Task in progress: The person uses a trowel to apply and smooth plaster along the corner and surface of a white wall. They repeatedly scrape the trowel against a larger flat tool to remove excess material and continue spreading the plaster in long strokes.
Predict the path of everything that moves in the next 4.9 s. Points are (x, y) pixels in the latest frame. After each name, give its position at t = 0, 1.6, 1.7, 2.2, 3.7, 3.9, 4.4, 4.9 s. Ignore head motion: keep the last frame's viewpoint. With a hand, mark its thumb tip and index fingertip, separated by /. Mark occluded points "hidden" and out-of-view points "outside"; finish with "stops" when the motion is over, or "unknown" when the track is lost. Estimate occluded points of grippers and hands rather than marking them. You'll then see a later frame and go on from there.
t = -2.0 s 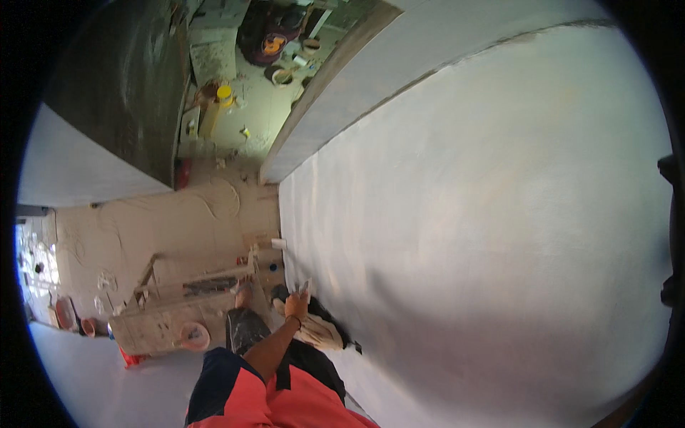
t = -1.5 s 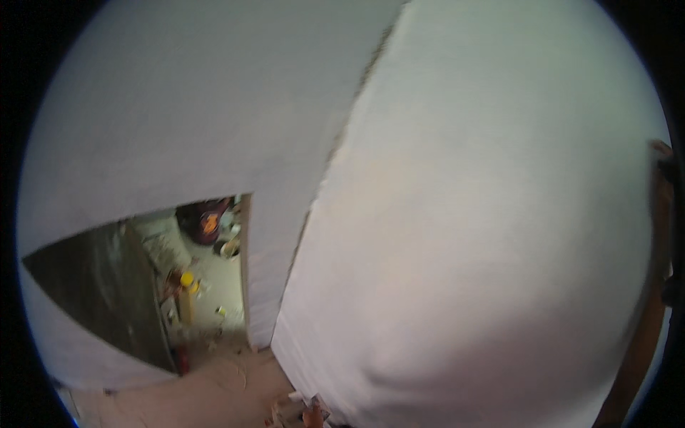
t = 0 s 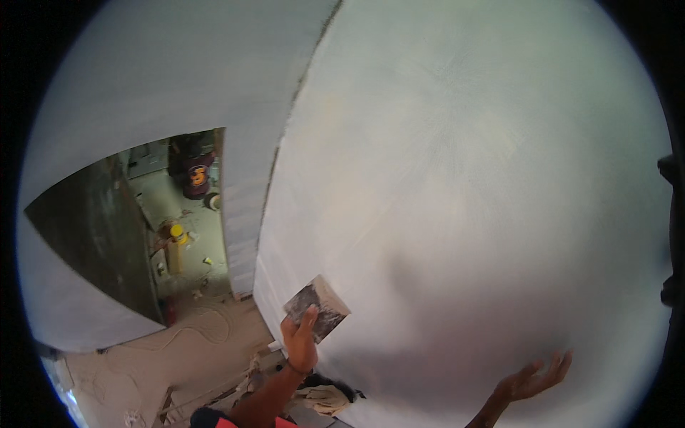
flat rectangular metal scraper: (318, 308) (455, 218) (453, 239) (440, 185) (428, 283) (453, 170) (418, 330) (462, 179)
left hand: (309, 312)/(312, 305) (438, 206)/(451, 190) (453, 240)/(470, 224) (426, 186)/(441, 175) (407, 290)/(429, 271) (443, 181)/(445, 161) (407, 335)/(426, 323) (448, 193)/(460, 175)
right hand: (541, 359)/(559, 347) (527, 335)/(551, 328) (527, 335)/(551, 327) (529, 333)/(552, 325) (542, 386)/(561, 376) (542, 385)/(559, 374) stops

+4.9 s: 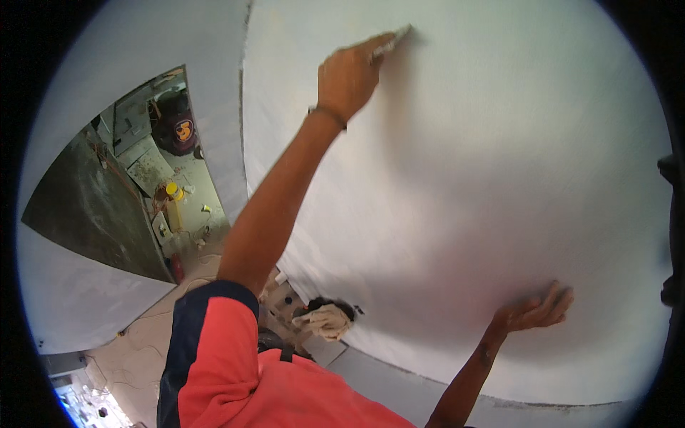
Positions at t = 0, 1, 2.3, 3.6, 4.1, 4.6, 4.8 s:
flat rectangular metal scraper: (391, 42) (415, 226) (400, 239) (131, 292) (157, 410) outside outside
left hand: (378, 58)/(388, 39) (413, 240)/(421, 212) (384, 246)/(399, 232) (124, 297)/(125, 293) (152, 414)/(152, 411) outside outside
right hand: (536, 301)/(556, 281) (534, 298)/(549, 278) (534, 295)/(546, 274) (502, 272)/(524, 263) (343, 321)/(339, 318) (282, 234)/(282, 233) (283, 254)/(282, 253)

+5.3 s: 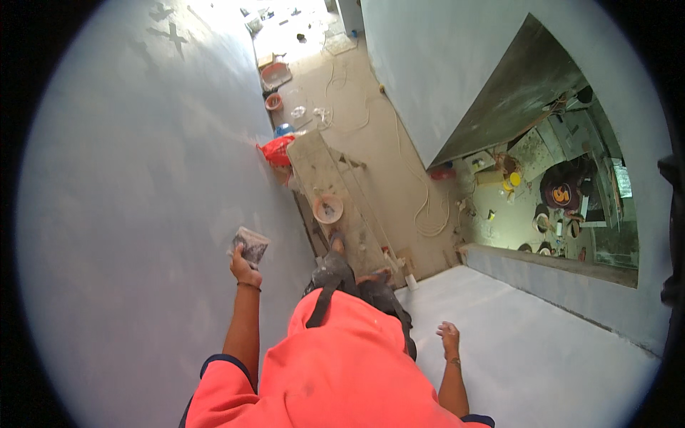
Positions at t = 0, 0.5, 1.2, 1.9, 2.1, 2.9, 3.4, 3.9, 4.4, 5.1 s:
flat rectangular metal scraper: (249, 246) (331, 232) (319, 231) (318, 233) (317, 232) (373, 196) (386, 330) outside hidden hidden
wooden-handled putty knife: (325, 205) (325, 205) (325, 205) (339, 226) (358, 226) (413, 324) (318, 362) outside outside outside
left hand: (239, 244)/(241, 240) (324, 227)/(329, 228) (311, 229)/(316, 229) (316, 234)/(316, 235) (316, 234)/(315, 235) (379, 189)/(382, 191) (385, 315)/(388, 316) outside unknown
right hand: (444, 325)/(442, 322) (416, 281)/(413, 282) (318, 194)/(320, 186) (342, 201)/(345, 200) (365, 213)/(368, 214) (385, 322)/(387, 319) (300, 359)/(304, 356) outside outside outside

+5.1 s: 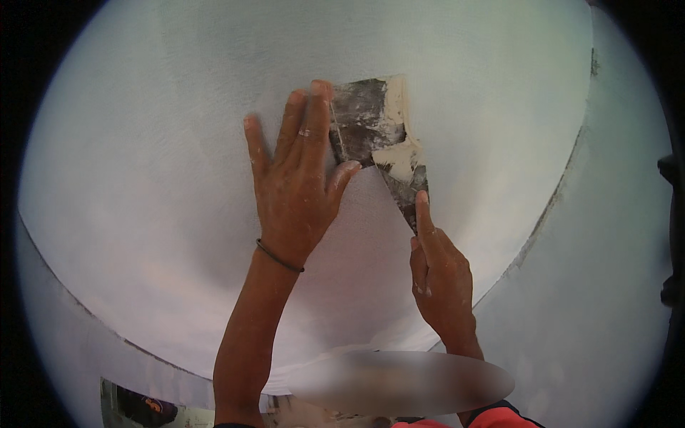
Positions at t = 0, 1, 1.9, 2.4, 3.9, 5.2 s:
flat rectangular metal scraper: (367, 118) hidden outside hidden hidden outside
wooden-handled putty knife: (412, 209) hidden outside outside outside (272, 420)
right hand: (418, 235)/(425, 184) (419, 162)/(419, 120) outside outside outside (277, 426)/(277, 421)

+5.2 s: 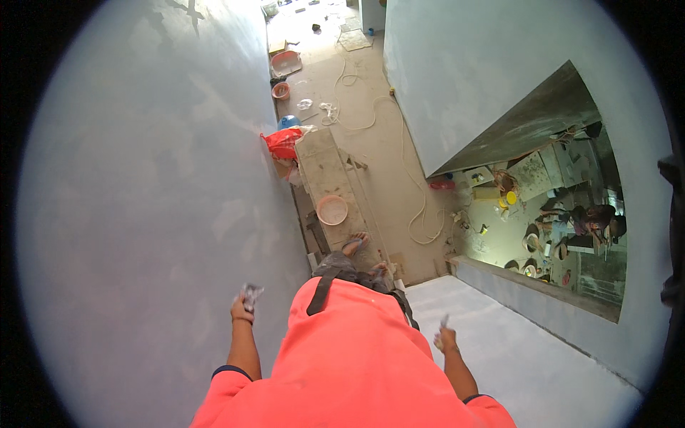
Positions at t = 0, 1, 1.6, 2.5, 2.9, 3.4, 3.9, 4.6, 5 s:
flat rectangular metal scraper: (250, 296) (109, 264) (85, 240) (65, 166) (64, 168) (84, 99) hidden hidden hidden
wooden-handled putty knife: (444, 327) (426, 224) (384, 154) hidden hidden hidden hidden hidden hidden
left hand: (241, 291)/(244, 293) (105, 268)/(105, 272) (82, 245)/(80, 253) (60, 174)/(57, 185) (56, 177)/(63, 186) (76, 105)/(77, 114) unknown
right hand: (439, 324)/(439, 327) (426, 231)/(426, 235) (383, 157)/(389, 161) (321, 89)/(323, 92) (328, 88)/(330, 95) (302, 80)/(304, 86) (165, 61)/(159, 58) unknown

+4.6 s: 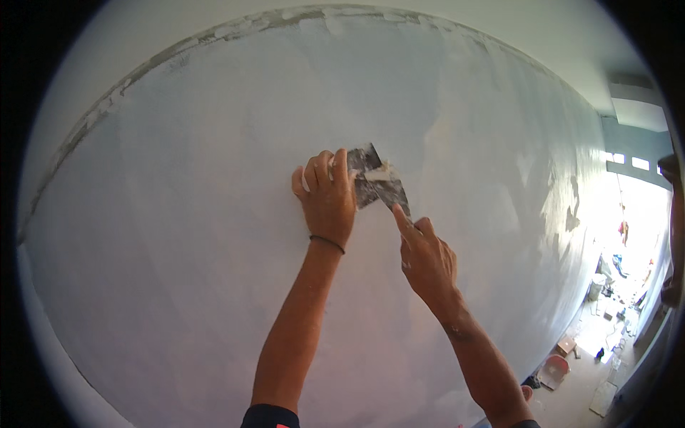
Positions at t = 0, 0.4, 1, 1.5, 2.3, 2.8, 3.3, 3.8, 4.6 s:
flat rectangular metal scraper: (359, 174) (362, 176) (365, 173) (365, 173) (355, 151) (354, 153) stops
wooden-handled putty knife: (402, 211) (392, 179) (392, 176) (401, 228) (420, 208) (395, 163) (395, 172) (381, 169) (387, 190)
left hand: (355, 176)/(342, 156) (367, 195)/(335, 153) (372, 194)/(338, 152) (363, 201)/(344, 155) (355, 156)/(328, 138) (358, 161)/(312, 121) (363, 169)/(348, 153) (359, 199)/(341, 169) (350, 199)/(341, 173)
right hand: (408, 240)/(400, 208) (404, 217)/(393, 182) (401, 202)/(393, 166) (410, 262)/(403, 227) (424, 245)/(423, 210) (404, 208)/(402, 172) (404, 192)/(402, 167) (393, 210)/(388, 179) (394, 226)/(398, 190)

